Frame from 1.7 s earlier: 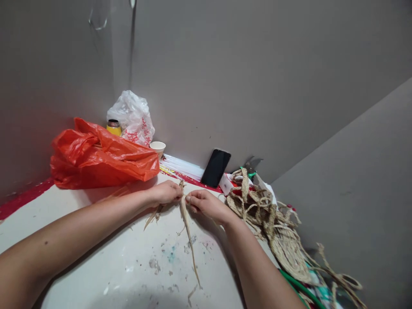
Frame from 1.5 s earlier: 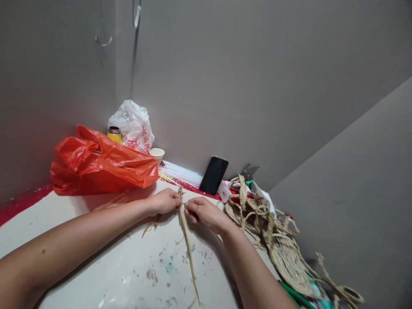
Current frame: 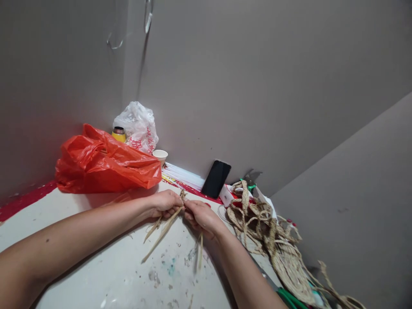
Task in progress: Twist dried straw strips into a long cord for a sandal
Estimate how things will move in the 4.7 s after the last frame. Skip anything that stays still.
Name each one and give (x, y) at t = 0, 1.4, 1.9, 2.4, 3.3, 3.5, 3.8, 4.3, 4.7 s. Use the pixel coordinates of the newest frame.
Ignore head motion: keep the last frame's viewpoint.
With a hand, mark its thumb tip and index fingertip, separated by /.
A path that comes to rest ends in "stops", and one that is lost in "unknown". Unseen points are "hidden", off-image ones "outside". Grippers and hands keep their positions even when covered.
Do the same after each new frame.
right hand: (181, 198)/(185, 213) (180, 209)/(187, 213) (183, 205)/(189, 212) (182, 210)/(184, 218) (183, 213)/(185, 222) (188, 215)/(189, 224) (181, 210)/(181, 220) (171, 243)/(177, 254) (182, 199)/(183, 212)

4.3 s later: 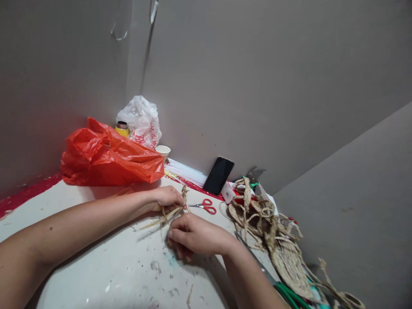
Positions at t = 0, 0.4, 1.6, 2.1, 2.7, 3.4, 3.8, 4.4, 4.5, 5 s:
braided straw cord with loose ends: (182, 207) (183, 206) (182, 197) (186, 203) (184, 209) (185, 209) (177, 212) (183, 208) (183, 208) (181, 199)
right hand: (172, 234)/(179, 245) (184, 193)/(185, 206) (178, 201)/(188, 209) (185, 201)/(190, 206) (182, 208)/(184, 215) (183, 209)/(185, 218) (180, 212)/(188, 223) (182, 200)/(188, 212) (183, 200)/(188, 214) (179, 203)/(184, 209)

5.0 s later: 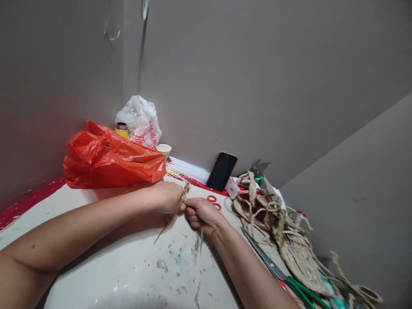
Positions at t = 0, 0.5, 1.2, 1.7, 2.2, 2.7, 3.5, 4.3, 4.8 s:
braided straw cord with loose ends: (183, 198) (191, 221) (189, 207) (190, 210) (189, 212) (189, 209) (189, 200) (191, 207) (190, 207)
left hand: (183, 206)/(176, 208) (190, 205)/(186, 214) (186, 208)/(187, 216) (193, 207)/(188, 214) (197, 208)/(189, 212) (199, 208)/(190, 212) (189, 231)/(189, 231) (193, 208)/(192, 215) (193, 211)/(187, 214)
right hand: (183, 202)/(187, 208) (185, 199)/(193, 204) (187, 211)/(186, 218) (195, 209)/(195, 220) unknown

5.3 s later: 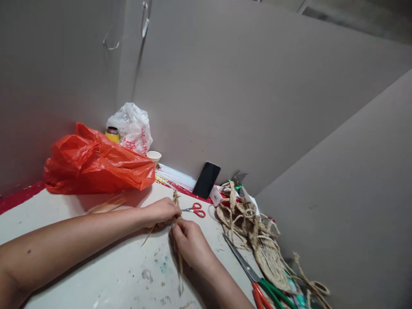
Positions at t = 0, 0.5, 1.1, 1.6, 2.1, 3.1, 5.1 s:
braided straw cord with loose ends: (176, 215) (178, 216) (176, 215) (177, 203) (184, 212) (182, 215) hidden
wide dried straw strip: (108, 205) (108, 205) (108, 205) (108, 205) (108, 205) (108, 205) (161, 226)
left hand: (181, 216)/(177, 220) (189, 217)/(179, 221) (183, 221)/(176, 220) (175, 230)/(174, 234) (185, 203)/(180, 212) (185, 213)/(181, 222) unknown

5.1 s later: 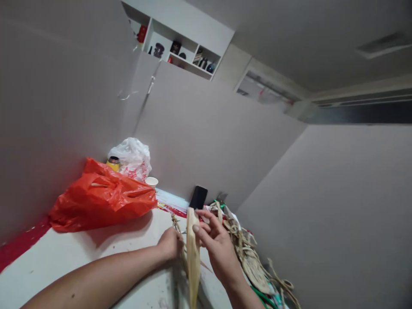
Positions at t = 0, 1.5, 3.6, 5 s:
braided straw cord with loose ends: hidden (180, 232) (184, 239) (188, 241)
wide dried straw strip: (193, 253) (178, 300) (138, 243) (129, 239)
right hand: (193, 225)/(193, 215) (184, 254)/(188, 262) (188, 217)/(181, 222) (194, 241)/(196, 247)

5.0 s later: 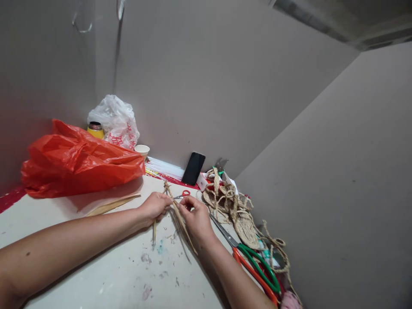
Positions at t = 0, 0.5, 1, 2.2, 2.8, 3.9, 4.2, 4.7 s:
right hand: (180, 205)/(181, 209) (178, 203)/(180, 203) (178, 207)/(178, 210) (177, 206)/(181, 204) (180, 205)/(183, 209) (171, 206)/(168, 218) (186, 194)/(186, 204) (172, 197)/(177, 209)

